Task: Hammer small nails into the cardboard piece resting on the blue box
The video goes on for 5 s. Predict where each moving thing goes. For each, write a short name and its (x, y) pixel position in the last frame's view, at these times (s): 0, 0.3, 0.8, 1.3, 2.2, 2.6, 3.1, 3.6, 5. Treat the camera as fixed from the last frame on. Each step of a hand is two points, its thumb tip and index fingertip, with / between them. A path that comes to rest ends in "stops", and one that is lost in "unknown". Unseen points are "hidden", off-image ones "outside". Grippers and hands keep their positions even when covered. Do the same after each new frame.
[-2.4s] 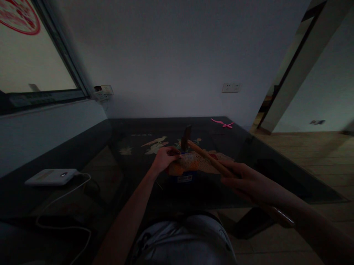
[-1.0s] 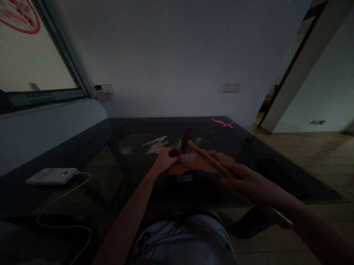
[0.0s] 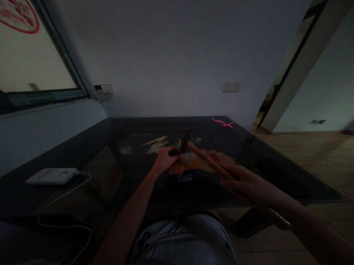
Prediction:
wooden-handled hammer: (215, 166) (215, 166) (215, 168) (215, 168) (226, 167) (227, 166) (227, 168) (223, 166) hidden
small nail: hidden hidden hidden hidden hidden (152, 146) (186, 150) (185, 153) (183, 153)
left hand: (181, 156)/(181, 154) (180, 157)/(181, 154) (179, 156)/(178, 154) (179, 157)/(178, 155) (154, 163)/(152, 160) (154, 149)/(155, 148) (187, 152)/(185, 151) (185, 154)/(184, 153) (183, 154)/(183, 154)
right hand: (219, 182)/(210, 171) (219, 183)/(209, 168) (219, 183)/(210, 170) (220, 183)/(211, 169) (234, 186)/(225, 171) (234, 185)/(226, 169) (232, 185)/(225, 171) (228, 184)/(220, 168) unknown

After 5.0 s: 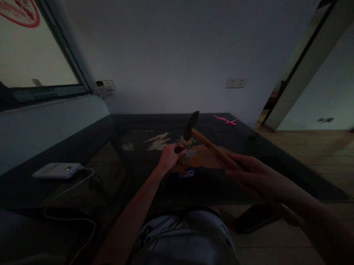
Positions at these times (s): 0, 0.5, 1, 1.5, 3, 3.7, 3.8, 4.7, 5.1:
wooden-handled hammer: hidden (219, 156) (218, 164) (218, 159) (220, 160) (218, 165) (220, 160) stops

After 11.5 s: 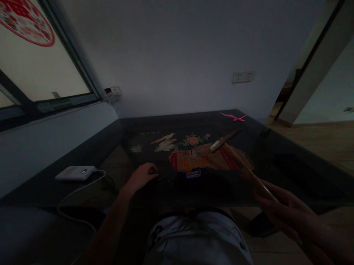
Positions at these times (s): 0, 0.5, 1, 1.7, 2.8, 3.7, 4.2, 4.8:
wooden-handled hammer: (243, 169) (244, 168) (240, 170) (239, 168) (236, 158) (230, 153) (229, 162) (232, 157)
small nail: hidden (156, 165) (159, 155) (191, 143) (194, 150) stops
left hand: (157, 174)/(157, 171) (155, 166)/(156, 167) (160, 156)/(157, 155) (192, 143)/(190, 142) (195, 151)/(194, 150) stops
right hand: (256, 197)/(245, 179) (257, 197)/(244, 176) (254, 198)/(241, 175) (252, 196)/(240, 175) (244, 181)/(233, 161) (236, 174)/(221, 152) (234, 177)/(222, 161) (236, 178)/(224, 159)

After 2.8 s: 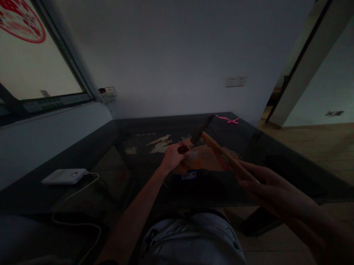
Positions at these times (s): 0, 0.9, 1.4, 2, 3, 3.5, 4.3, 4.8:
wooden-handled hammer: (229, 159) (224, 154) (223, 163) (225, 157) (222, 165) (223, 162) stops
right hand: (237, 181)/(226, 162) (229, 174)/(215, 154) (228, 177)/(217, 161) (230, 178)/(218, 160) (229, 180)/(219, 164) stops

